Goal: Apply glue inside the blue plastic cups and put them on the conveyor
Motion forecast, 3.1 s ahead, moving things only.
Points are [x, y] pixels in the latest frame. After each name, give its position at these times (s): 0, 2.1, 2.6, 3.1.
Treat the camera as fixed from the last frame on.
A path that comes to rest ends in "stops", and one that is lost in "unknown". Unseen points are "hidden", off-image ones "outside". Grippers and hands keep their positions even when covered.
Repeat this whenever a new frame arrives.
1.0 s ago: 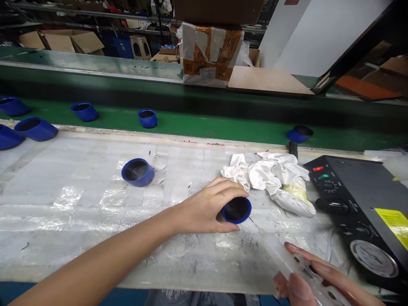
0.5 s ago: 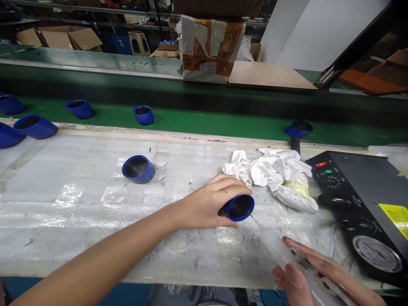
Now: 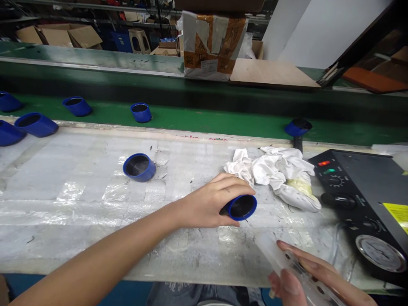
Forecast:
translucent glue syringe: [288, 268] hidden [292, 253] hidden

